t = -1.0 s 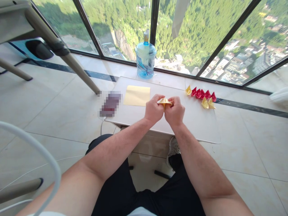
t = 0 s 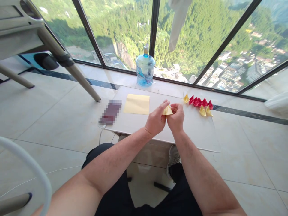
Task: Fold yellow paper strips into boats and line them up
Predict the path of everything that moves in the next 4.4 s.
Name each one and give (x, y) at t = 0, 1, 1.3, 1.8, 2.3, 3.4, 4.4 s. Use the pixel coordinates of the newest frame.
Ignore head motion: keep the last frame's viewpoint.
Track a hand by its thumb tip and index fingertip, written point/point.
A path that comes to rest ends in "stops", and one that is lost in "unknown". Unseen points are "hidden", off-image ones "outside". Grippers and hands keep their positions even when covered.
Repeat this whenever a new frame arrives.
folded yellow paper boat: (167, 111) (166, 110) (164, 111) (162, 110) (162, 111) (161, 112) (165, 114)
left hand: (162, 114)/(170, 102) (165, 111)/(167, 107) (166, 109)/(164, 106) (165, 113)/(166, 107) (163, 113)/(165, 109) (163, 114)/(166, 110) (165, 113)/(167, 107)
right hand: (166, 109)/(171, 107) (172, 111)/(169, 109) (169, 113)/(166, 110) (166, 110)/(166, 108) (166, 110)/(165, 109) (167, 112)/(165, 111) (168, 110)/(168, 110)

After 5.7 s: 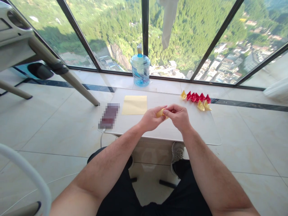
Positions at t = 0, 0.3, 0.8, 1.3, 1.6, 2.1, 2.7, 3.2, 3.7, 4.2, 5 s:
left hand: (169, 116)/(168, 107) (167, 114)/(163, 112) (166, 115)/(163, 115) (166, 117)/(163, 116) (162, 118)/(162, 117) (157, 106)/(155, 104) (160, 108)/(157, 111) (160, 113)/(159, 103) (162, 112)/(162, 101) (161, 112)/(163, 106) (163, 112)/(162, 110)

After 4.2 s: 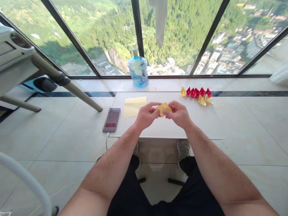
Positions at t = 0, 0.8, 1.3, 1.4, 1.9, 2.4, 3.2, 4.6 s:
left hand: (160, 112)/(162, 105) (162, 111)/(162, 109) (163, 113)/(161, 110) (162, 112)/(161, 110) (158, 109)/(157, 108) (160, 111)/(159, 109) (162, 110)/(157, 109) (164, 110)/(161, 111)
right hand: (163, 111)/(167, 110) (163, 110)/(164, 111) (163, 111)/(165, 112) (162, 111)/(165, 112) (166, 110)/(162, 106) (165, 111)/(163, 109) (165, 112)/(165, 111) (166, 106)/(166, 111)

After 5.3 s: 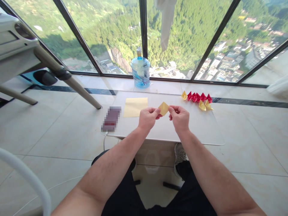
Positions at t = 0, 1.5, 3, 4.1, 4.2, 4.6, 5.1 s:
folded yellow paper boat: (163, 109) (161, 115) (163, 116) (162, 116) (163, 117) (162, 117) (164, 114)
left hand: (161, 107)/(160, 112) (160, 114)/(158, 112) (163, 113)/(160, 114) (162, 113)/(160, 114) (163, 114)/(161, 116) (162, 113)/(159, 114) (164, 114)/(165, 111)
right hand: (169, 107)/(169, 109) (166, 116)/(163, 115) (165, 114)/(165, 114) (163, 114)/(164, 115) (163, 115)/(165, 116) (164, 113)/(165, 116) (167, 110)/(167, 110)

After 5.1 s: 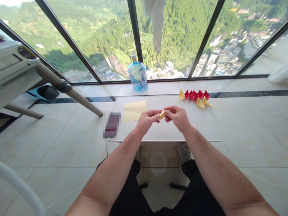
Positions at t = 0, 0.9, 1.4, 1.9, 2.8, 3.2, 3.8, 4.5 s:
right hand: (163, 111)/(164, 110) (159, 116)/(160, 115) (159, 116)/(160, 115) (163, 114)/(161, 112) (163, 113)/(165, 113) (161, 111)/(162, 110) (160, 115)/(163, 113) (160, 115)/(163, 114)

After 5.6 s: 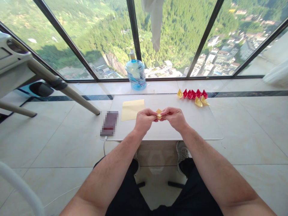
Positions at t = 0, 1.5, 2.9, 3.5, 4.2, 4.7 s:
left hand: (159, 116)/(157, 115) (161, 113)/(157, 113) (158, 116)/(155, 114) (159, 117)/(157, 105) (158, 116)/(158, 108) (159, 114)/(159, 110)
right hand: (159, 115)/(162, 115) (158, 114)/(158, 114) (159, 116)/(157, 115) (156, 116)/(158, 111) (158, 116)/(160, 113) (167, 114)/(161, 113)

